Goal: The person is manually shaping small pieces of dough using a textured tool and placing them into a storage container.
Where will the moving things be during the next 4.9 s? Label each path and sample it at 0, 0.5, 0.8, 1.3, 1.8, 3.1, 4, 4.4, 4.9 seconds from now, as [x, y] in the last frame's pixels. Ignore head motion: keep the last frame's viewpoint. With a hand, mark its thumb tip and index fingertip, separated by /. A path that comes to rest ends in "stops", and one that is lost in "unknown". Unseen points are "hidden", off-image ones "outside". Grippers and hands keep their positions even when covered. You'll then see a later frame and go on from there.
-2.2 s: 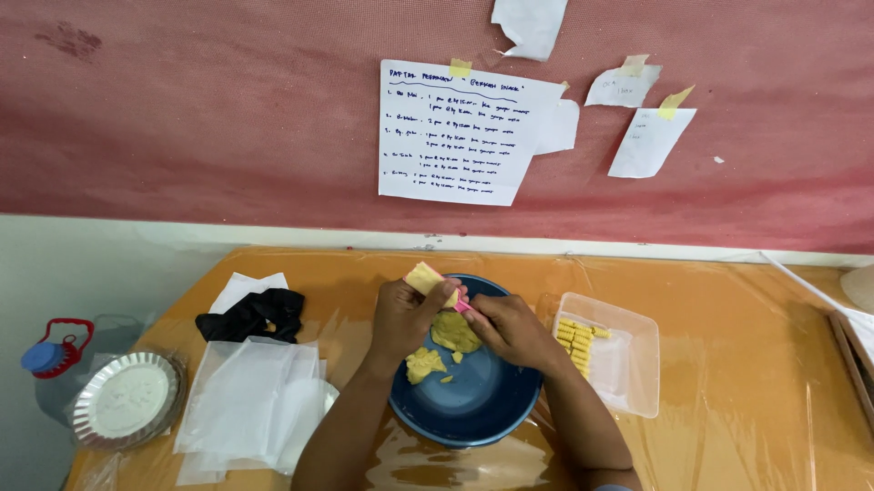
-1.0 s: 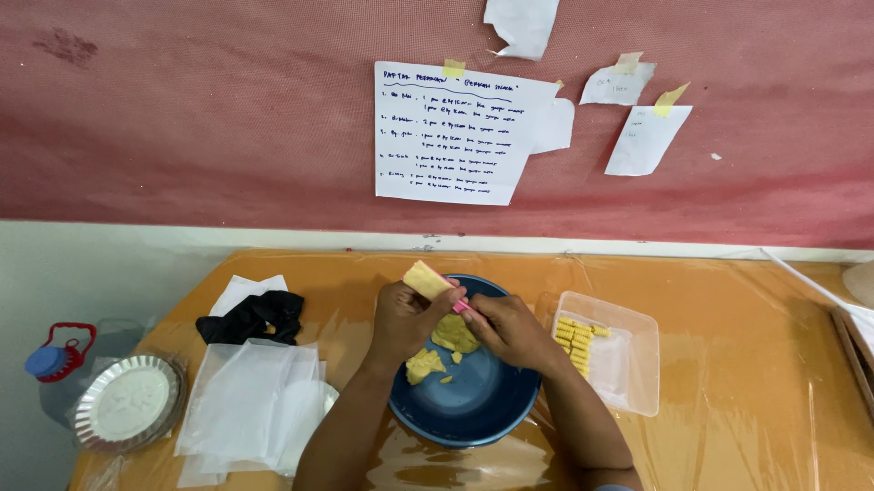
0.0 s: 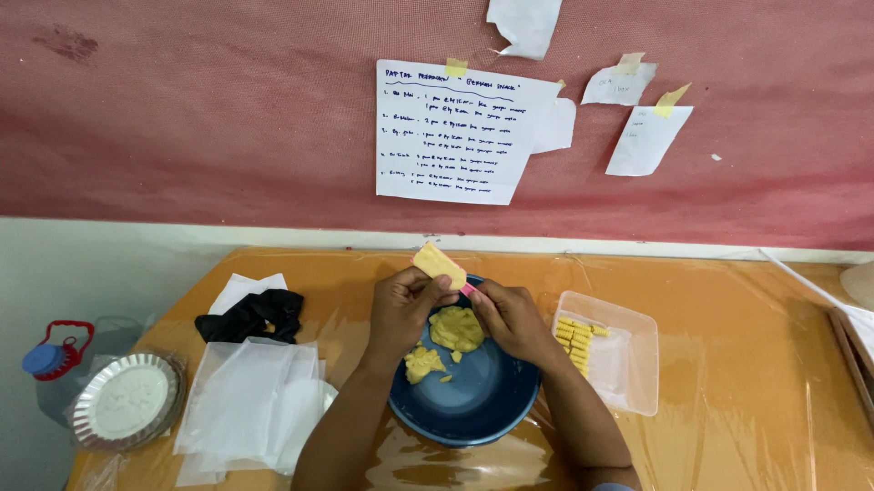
pink ridged paddle: [445, 271] [446, 271] [456, 255] [437, 273] [435, 281] [453, 257] [470, 299] [468, 306] [459, 309]
yellow dough piece: [438, 265] [441, 264] [450, 248] [431, 268] [428, 274] [446, 245] [482, 292] [482, 302] [479, 301]
left hand: [450, 276]/[452, 283] [446, 275]/[454, 281] [460, 296]/[422, 240] [467, 290]/[383, 224] [466, 304]/[394, 223] [433, 273]/[403, 240] [438, 318]/[446, 325] [436, 326]/[446, 328] [431, 329]/[436, 328]
right hand: [475, 290]/[476, 316] [476, 288]/[477, 314] [483, 282]/[473, 305] [469, 301]/[466, 315] [469, 304]/[461, 318] [482, 292]/[466, 309] [454, 319]/[501, 236] [449, 324]/[494, 235] [461, 321]/[500, 234]

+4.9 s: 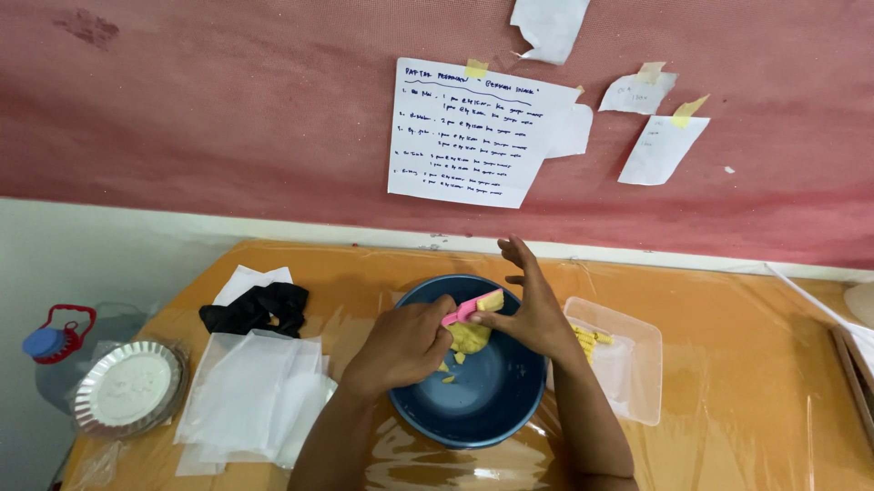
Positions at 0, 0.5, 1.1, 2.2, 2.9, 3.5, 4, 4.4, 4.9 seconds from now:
pink ridged paddle: [471, 308] [470, 308] [471, 308] [479, 313] [489, 318] [485, 319] [485, 315] [447, 267] [470, 254]
yellow dough piece: [490, 301] [490, 299] [493, 300] [510, 298] [614, 340] [604, 337] [603, 339] stops
left hand: [442, 327]/[446, 326] [439, 324]/[446, 323] [439, 324]/[446, 326] [438, 337]/[446, 329] [439, 338]/[457, 343] [433, 341]/[451, 345] [434, 336]/[450, 340] [414, 306]/[432, 305] [441, 294]/[453, 294]
right hand: [471, 321]/[514, 235] [485, 314]/[521, 234] [476, 319]/[508, 238] [519, 299]/[519, 274] [623, 343]/[622, 329] [616, 349]/[607, 340] [614, 350]/[607, 340] [575, 358]/[575, 345] [451, 379]/[439, 340]

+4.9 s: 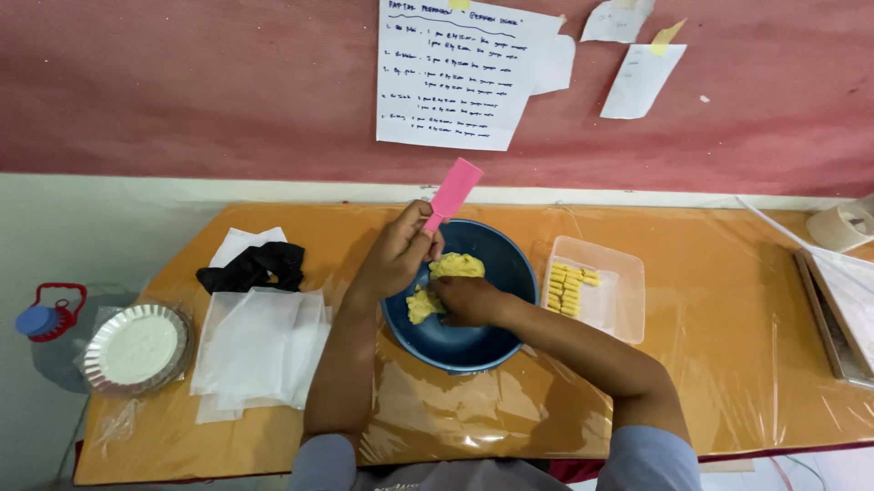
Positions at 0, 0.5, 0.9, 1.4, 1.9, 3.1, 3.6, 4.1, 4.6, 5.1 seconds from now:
pink ridged paddle: [455, 190] [469, 193] [461, 192] [461, 194] [464, 197] [441, 228] [444, 235] [442, 236] [440, 197] [457, 218]
yellow dough piece: hidden hidden hidden hidden hidden [461, 237] [470, 241] [502, 228] [488, 217] [468, 224]
small ragged dough lump: [421, 306] [418, 302] [413, 301] [418, 301] [416, 300] [439, 246] [435, 249] [418, 273] [435, 303] [435, 303]
left hand: [429, 231]/[441, 230] [443, 225]/[455, 222] [437, 224]/[450, 221] [436, 227]/[448, 223] [438, 229]/[448, 226] [455, 248]/[449, 225] [449, 255]/[442, 241] [428, 271]/[416, 260] [435, 220]/[439, 259] [439, 235]/[449, 247]
right hand: [444, 322]/[430, 288] [437, 313]/[430, 292] [431, 306]/[414, 290] [440, 302]/[437, 292] [436, 312]/[429, 290] [464, 246]/[457, 224] [464, 244]/[464, 237] [503, 235]/[506, 218] [493, 227]/[502, 215] [473, 227]/[479, 221]

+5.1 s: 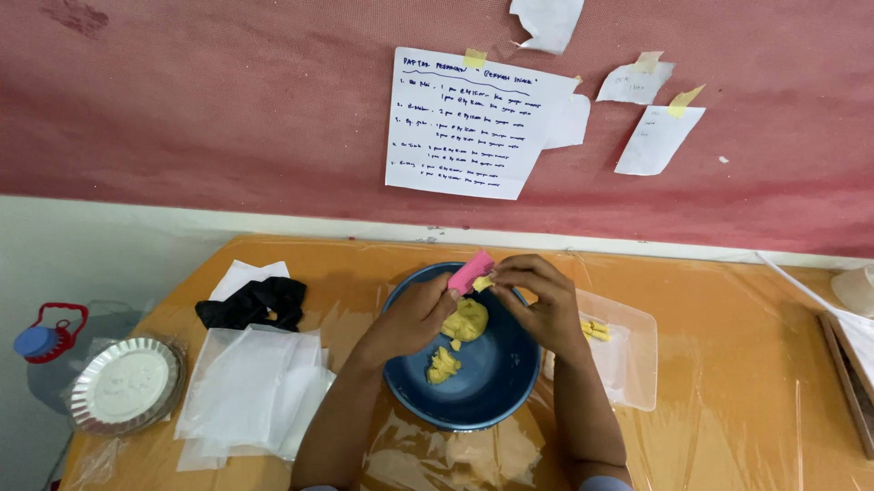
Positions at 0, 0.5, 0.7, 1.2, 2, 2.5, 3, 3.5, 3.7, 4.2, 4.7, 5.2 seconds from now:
pink ridged paddle: [470, 271] [472, 278] [477, 274] [478, 273] [487, 286] [484, 284] [488, 286] [488, 289] [488, 291] [482, 284] [470, 269] [471, 269]
left hand: [451, 289]/[460, 300] [471, 296]/[464, 315] [474, 283]/[463, 317] [470, 280]/[459, 312] [470, 276]/[466, 325] [480, 286]/[465, 327] [467, 280]/[469, 315] [461, 302]/[472, 308] [460, 305]/[470, 302] [452, 301]/[465, 301] [473, 280]/[460, 304] [469, 286]/[464, 295]
right hand: [486, 286]/[493, 281] [480, 287]/[480, 284] [486, 284]/[483, 282] [509, 280]/[501, 275] [496, 296]/[477, 300] [490, 281]/[477, 306] [485, 280]/[481, 306] [491, 279]/[484, 310] [486, 285]/[473, 306] [508, 294]/[487, 262] [481, 278]/[483, 261] [478, 281]/[482, 273]

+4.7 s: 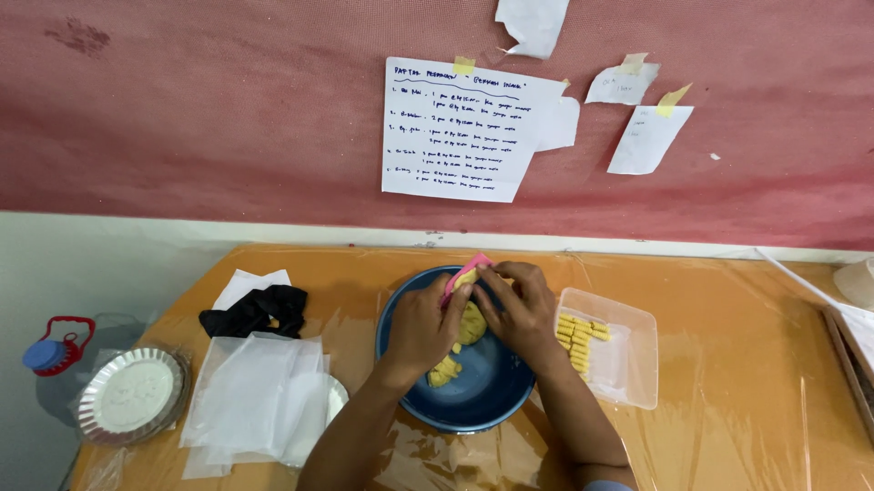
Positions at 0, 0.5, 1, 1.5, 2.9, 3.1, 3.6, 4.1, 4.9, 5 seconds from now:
pink ridged paddle: [466, 274] [467, 274] [469, 275] [415, 248] [490, 292] [487, 293] [484, 293] [484, 292] [498, 289] [499, 290]
yellow dough piece: [467, 277] [467, 282] [466, 284] [415, 260] [485, 295] [480, 296] [482, 295] [483, 294] [498, 288] [501, 288]
left hand: [469, 285]/[457, 309] [465, 291]/[462, 300] [464, 285]/[446, 301] [412, 260]/[409, 288] [463, 307]/[471, 322] [459, 301]/[472, 322] [461, 303]/[469, 322] [453, 309]/[464, 303] [462, 305]/[471, 310] [463, 305]/[473, 311]
right hand: [477, 283]/[478, 266] [474, 286]/[478, 277] [472, 289]/[474, 283] [479, 324]/[474, 312] [481, 291]/[477, 309] [482, 290]/[480, 311] [488, 293]/[477, 305] [488, 294]/[470, 306] [495, 286]/[481, 312] [491, 287]/[483, 309]

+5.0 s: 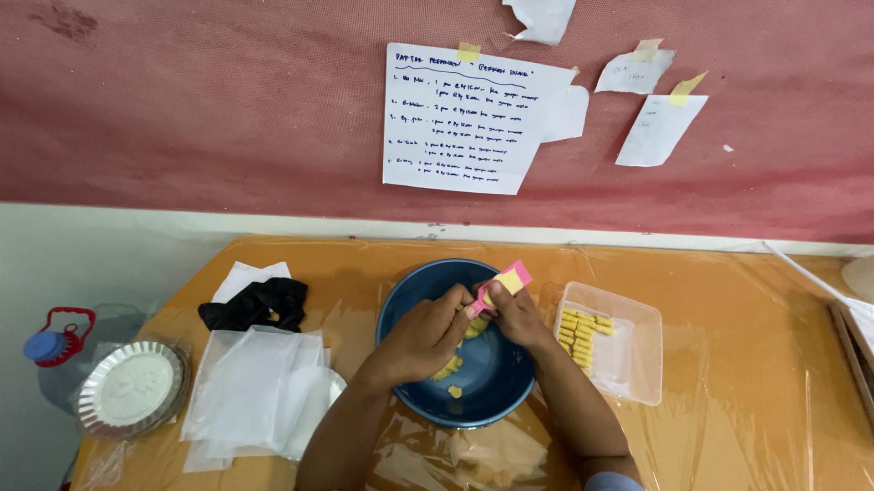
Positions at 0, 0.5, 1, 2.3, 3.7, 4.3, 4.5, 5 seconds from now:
pink ridged paddle: [504, 285] [501, 282] [502, 283] [489, 262] [477, 258] [473, 257] [486, 262] [482, 262]
yellow dough piece: [505, 284] [500, 284] [501, 284] [488, 266] [480, 259] [476, 258] [486, 265] [485, 263]
left hand: [467, 302]/[477, 308] [467, 300]/[475, 309] [470, 305]/[475, 311] [457, 297]/[462, 302] [458, 297]/[459, 297] [447, 288]/[454, 295] [455, 295]/[461, 299] [456, 297]/[460, 300]
right hand: [495, 282]/[487, 304] [496, 283]/[488, 301] [485, 285]/[487, 302] [481, 302]/[465, 291] [470, 300]/[471, 296] [469, 309]/[481, 305] [478, 289]/[481, 284] [477, 290]/[479, 288]

